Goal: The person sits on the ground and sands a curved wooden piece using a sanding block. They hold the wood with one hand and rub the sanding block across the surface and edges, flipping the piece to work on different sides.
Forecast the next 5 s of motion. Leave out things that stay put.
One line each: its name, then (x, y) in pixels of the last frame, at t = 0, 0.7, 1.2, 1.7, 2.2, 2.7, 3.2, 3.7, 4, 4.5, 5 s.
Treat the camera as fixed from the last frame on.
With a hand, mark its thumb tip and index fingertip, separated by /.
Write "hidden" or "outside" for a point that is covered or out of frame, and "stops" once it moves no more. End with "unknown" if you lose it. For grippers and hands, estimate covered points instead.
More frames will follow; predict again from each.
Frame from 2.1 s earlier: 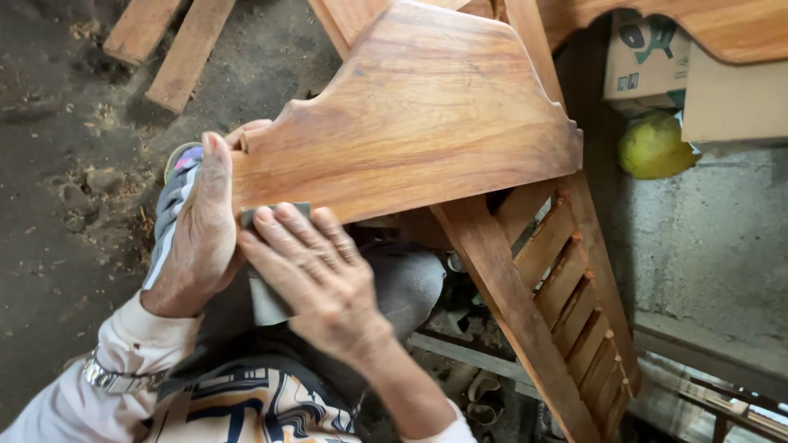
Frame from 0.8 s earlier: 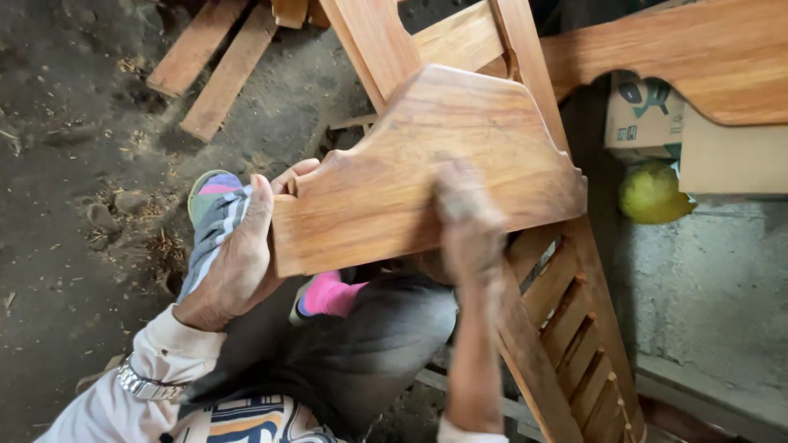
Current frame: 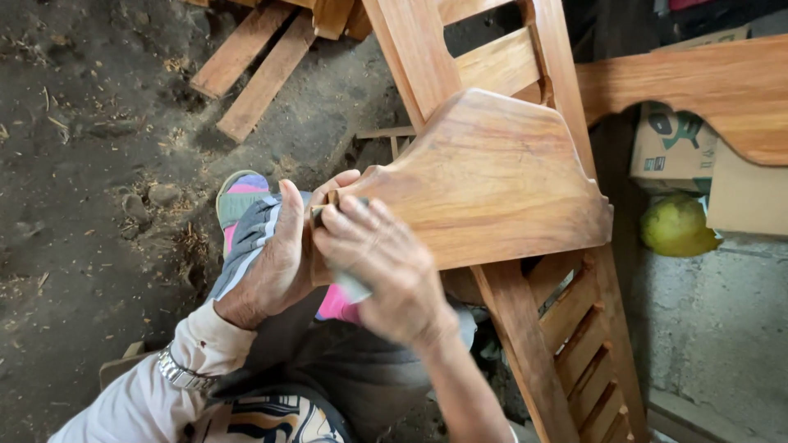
curved wooden panel: (474, 191) (479, 193) (480, 192) (479, 195) (486, 190) (483, 196) (482, 183) (467, 192) (456, 188) stops
gray sanding block: (346, 256) (374, 227) (376, 271) (378, 273) (395, 264) (509, 244) (510, 208) (573, 235) (456, 249) (594, 241) (609, 224)
left hand: (286, 183)/(361, 176) (287, 180)/(365, 178) (293, 193)/(354, 181) (296, 193)/(367, 183) (306, 195)/(367, 178) (360, 222)/(364, 178) (304, 181)/(363, 176) (343, 246)/(332, 224) (342, 232)/(331, 205) (329, 211)/(323, 182) (340, 206)/(327, 177)
right hand: (336, 264)/(318, 239) (378, 214)/(344, 190) (382, 266)/(356, 237) (385, 280)/(355, 244) (390, 276)/(373, 235) (493, 228)/(507, 211) (508, 221)/(502, 207) (579, 236)/(567, 218) (472, 239)/(474, 218) (596, 229)/(598, 223) (619, 219)/(609, 211)

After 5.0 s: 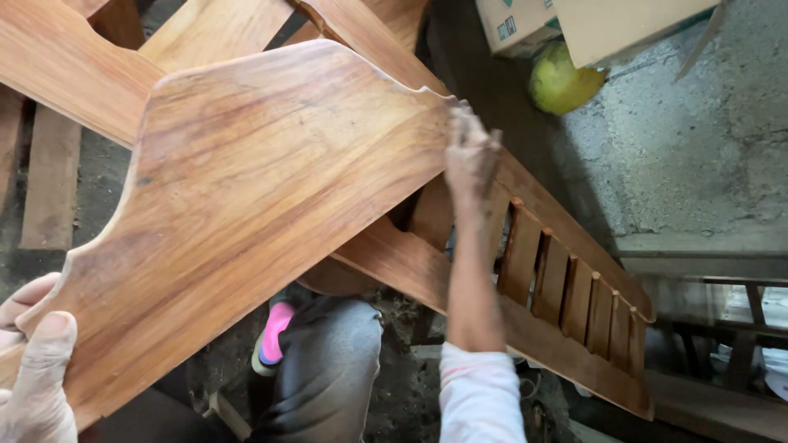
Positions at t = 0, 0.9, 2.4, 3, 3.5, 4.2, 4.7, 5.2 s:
curved wooden panel: (252, 197) (255, 192) (238, 207) (241, 210) (265, 203) (264, 194) stops
gray sanding block: (459, 127) (423, 131) (328, 82) (303, 73) (360, 72) (444, 107) (440, 106) (462, 106)
left hand: (59, 318)/(58, 279) (6, 324)/(57, 285) outside/(65, 286) outside/(69, 280) outside/(34, 270) (43, 314)/(70, 278) (35, 322)/(70, 286) (32, 316)/(72, 279)
right hand: (462, 118)/(454, 112) (412, 119)/(411, 101) (327, 96)/(317, 74) (307, 88)/(291, 49) (354, 69)/(348, 43) (441, 108)/(451, 102) (435, 115)/(455, 115) (456, 108)/(468, 127)

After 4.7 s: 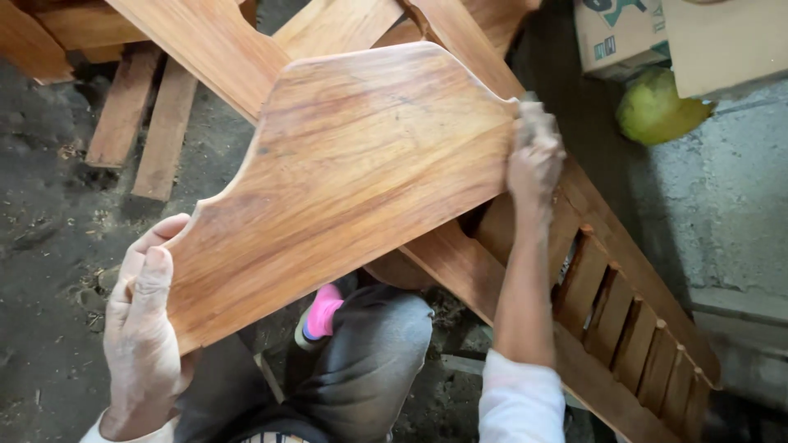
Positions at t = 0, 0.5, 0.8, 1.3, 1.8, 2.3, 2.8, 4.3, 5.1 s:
curved wooden panel: (351, 178) (353, 174) (354, 180) (351, 181) (345, 180) (305, 205) (309, 203) (303, 208) (293, 206)
gray sanding block: (527, 118) (548, 121) (470, 151) (473, 149) (474, 178) (486, 173) (542, 153) (288, 267) (356, 224)
left hand: (158, 250)/(184, 226) (155, 245)/(184, 221) (176, 259)/(178, 228) (158, 258)/(177, 225) (95, 261)/(187, 225) (77, 275)/(190, 232) (92, 268)/(195, 226) (84, 268)/(192, 226) (67, 268)/(183, 228)
right hand: (519, 126)/(541, 129) (542, 123)/(549, 143) (472, 175)/(469, 149) (466, 170)/(469, 144) (471, 197)/(468, 170) (480, 182)/(502, 183) (543, 163)/(534, 145) (294, 281)/(270, 254) (361, 254)/(353, 219)

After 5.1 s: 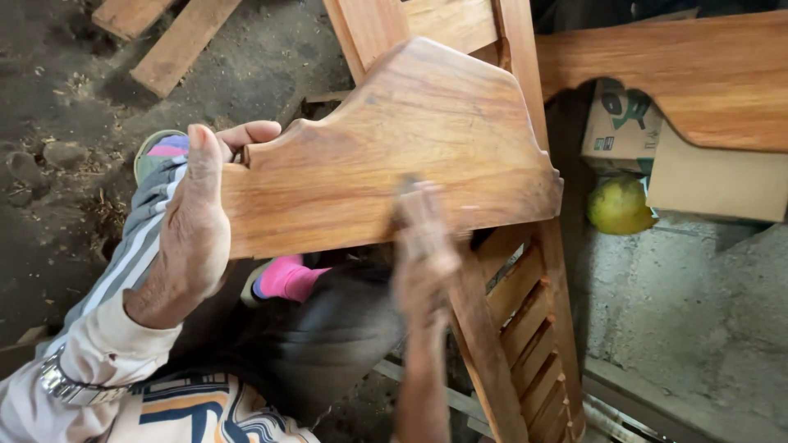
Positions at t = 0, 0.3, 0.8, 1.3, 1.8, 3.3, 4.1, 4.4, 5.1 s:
curved wooden panel: (406, 166) (402, 165) (413, 171) (420, 172) (419, 167) (431, 165) (432, 171) stops
gray sanding block: (409, 203) (531, 204) (505, 205) (509, 211) (406, 202) (452, 214) (528, 261) (519, 253) (520, 263)
left hand: (194, 133)/(277, 141) (203, 132)/(280, 139) (208, 143)/(283, 146) (215, 138)/(276, 138) (210, 134)/(273, 139) (254, 157)/(281, 149) (243, 154)/(250, 137) (281, 138)/(285, 139) (353, 45)/(337, 57)
right hand: (403, 232)/(407, 197) (530, 209)/(535, 198) (500, 219)/(504, 206) (505, 210)/(505, 210) (387, 212)/(393, 204) (447, 220)/(455, 206) (525, 249)/(529, 249) (522, 245)/(531, 245) (524, 253)/(530, 250)

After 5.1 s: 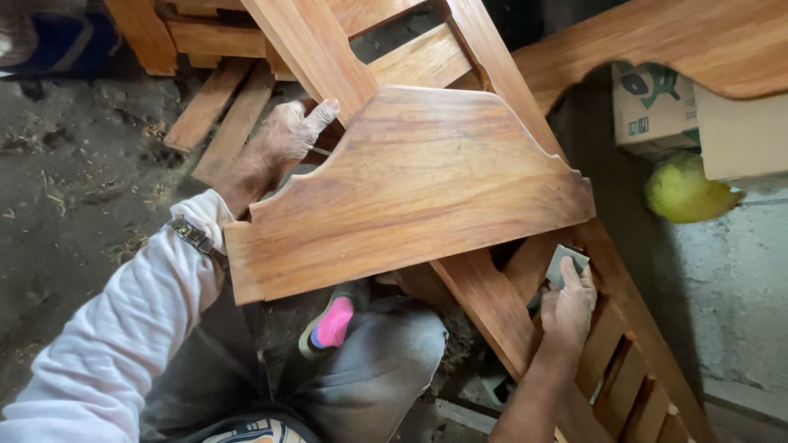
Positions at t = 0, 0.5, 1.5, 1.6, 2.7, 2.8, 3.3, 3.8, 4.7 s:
curved wooden panel: (419, 191) (419, 191) (416, 186) (415, 186) (395, 191) stops
gray sanding block: (566, 267) (567, 267) (584, 272) (603, 252) (395, 221) (264, 250) (345, 195) (379, 184) (347, 217)
left hand: (339, 101)/(333, 114) (336, 102)/(331, 124) (258, 242)/(240, 194) (262, 232)/(270, 212) (196, 193)/(284, 190) (200, 190)/(284, 187) (210, 189)/(290, 182) (208, 191)/(282, 181) (196, 174)/(280, 169)
right hand: (568, 255)/(574, 251) (564, 256)/(572, 251) (584, 267)/(580, 262) (591, 251)/(591, 243) (421, 206)/(421, 208) (306, 246)/(300, 244) (365, 210)/(348, 199) (361, 190)/(346, 189) (366, 230)/(351, 206)

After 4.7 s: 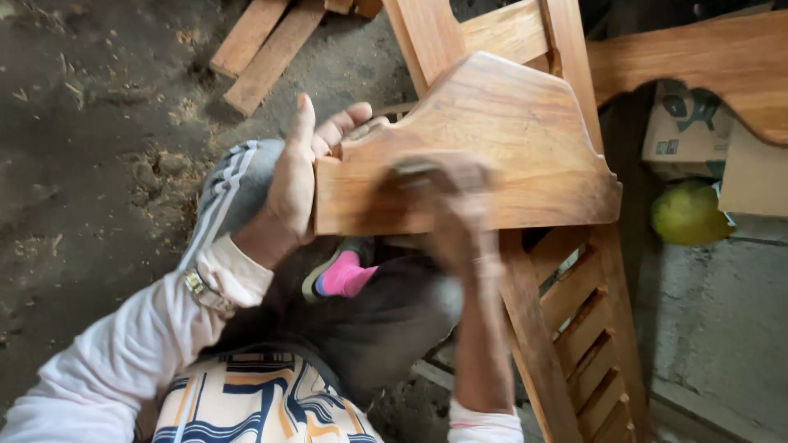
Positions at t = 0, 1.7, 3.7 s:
gray sanding block: (412, 174) (343, 199) (340, 213)
left hand: (300, 100)/(368, 112) (307, 86)/(370, 104) (309, 84)/(370, 102)
right hand: (426, 190)/(421, 163) (379, 210)/(370, 193) (351, 217)/(355, 219)

